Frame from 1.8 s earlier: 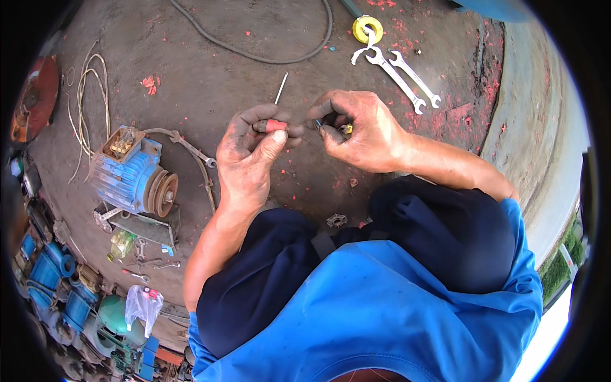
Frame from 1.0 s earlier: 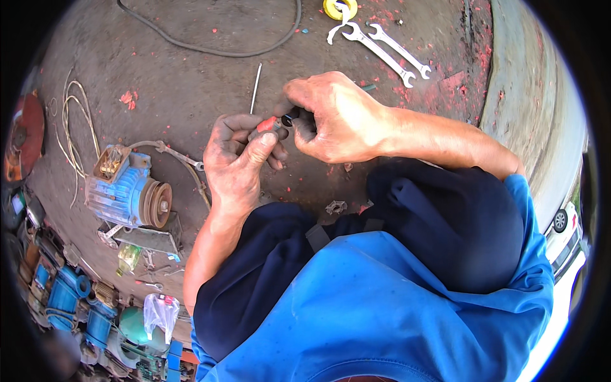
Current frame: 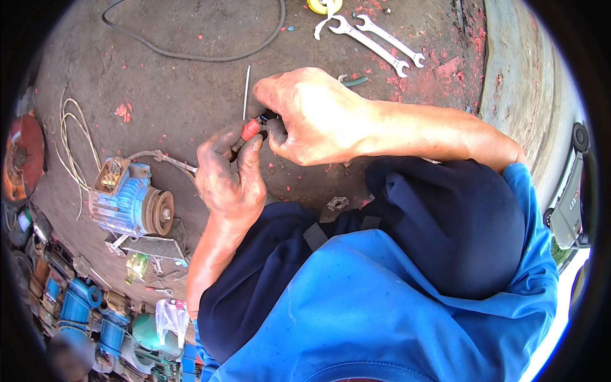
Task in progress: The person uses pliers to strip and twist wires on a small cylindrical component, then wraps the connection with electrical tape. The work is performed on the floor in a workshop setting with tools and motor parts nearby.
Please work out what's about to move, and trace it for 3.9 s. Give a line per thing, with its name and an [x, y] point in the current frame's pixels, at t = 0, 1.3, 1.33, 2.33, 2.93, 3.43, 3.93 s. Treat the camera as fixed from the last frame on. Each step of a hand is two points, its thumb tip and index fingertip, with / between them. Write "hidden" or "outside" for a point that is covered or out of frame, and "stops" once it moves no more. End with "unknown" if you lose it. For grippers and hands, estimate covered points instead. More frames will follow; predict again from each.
small red cylindrical component: [249, 131] [262, 139] [262, 139] [286, 145] [276, 157] [273, 151] [275, 132]
small black and blue cap fitting: [266, 118] [276, 134] [276, 133] hidden hidden hidden hidden
left hand: [254, 140]/[237, 129] [267, 151]/[251, 138] [269, 150]/[250, 137] [289, 156]/[285, 143] [291, 165]/[281, 150] [280, 158]/[271, 145] [286, 139]/[274, 130]
right hand: [277, 127]/[276, 113] [275, 131]/[277, 132] [274, 129]/[277, 130] [289, 149]/[301, 143] [290, 154]/[303, 153] [276, 144]/[289, 155] [273, 119]/[280, 126]

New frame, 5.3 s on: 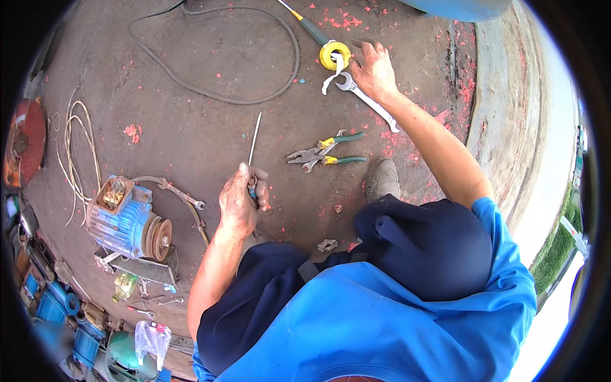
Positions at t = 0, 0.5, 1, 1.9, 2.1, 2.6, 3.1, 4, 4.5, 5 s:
small red cylindrical component: [253, 188] [239, 180] [240, 172] [250, 188] [256, 192] hidden hidden hidden hidden hidden
pliers with green and yellow handles: [323, 153] [323, 153] [323, 153] [317, 168] [325, 162] [354, 140] [335, 147] [287, 180] [303, 158] [319, 152]
large silver open-end wrench: [369, 101] [369, 101] [366, 99] [324, 169] [330, 169] [357, 132] [354, 136] [310, 152] [316, 135] [316, 135]
medium dull steel open-end wrench: [325, 151] [325, 151] [325, 151] hidden hidden [333, 161] [300, 150] [270, 164] [288, 153] [307, 141]
left hand: [249, 171]/[261, 172] [234, 170]/[236, 164] [224, 163]/[239, 157] [252, 177]/[259, 170] [255, 182]/[262, 173] [307, 177]/[306, 172] [313, 175]/[306, 179] [289, 160]/[292, 161] [306, 158]/[293, 152] [260, 183]/[266, 182]
right hand: [355, 64]/[362, 45] [343, 166]/[330, 141] [370, 108]/[374, 96] [333, 169]/[326, 162] [336, 168]/[332, 155] [352, 142]/[340, 137] [337, 139]/[332, 143] [310, 167]/[303, 164] [301, 184]/[300, 177] [315, 171]/[315, 165]

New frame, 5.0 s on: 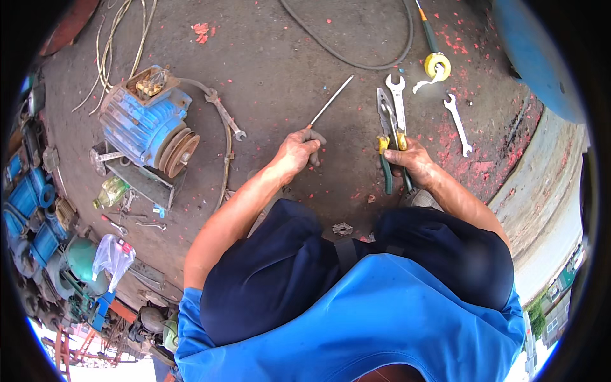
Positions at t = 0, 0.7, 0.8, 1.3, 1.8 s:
small red cylindrical component: hidden hidden hidden [173, 202] [136, 316]
pliers with green and yellow handles: [391, 139] [385, 110] [365, 80] [74, 153] hidden
medium dull steel open-end wrench: [390, 124] [351, 98] [339, 91] [191, 36] hidden
small grimy open-end wrench: [227, 117] [219, 106] [219, 106] [200, 217] outside
left hand: [315, 140]/[319, 143] [233, 114]/[226, 121] [229, 109]/[227, 117] [125, 158]/[186, 135] [110, 292]/[115, 276]
right hand: [382, 155]/[380, 150] [396, 152]/[385, 133] [387, 134]/[371, 110] [204, 165]/[219, 125] outside

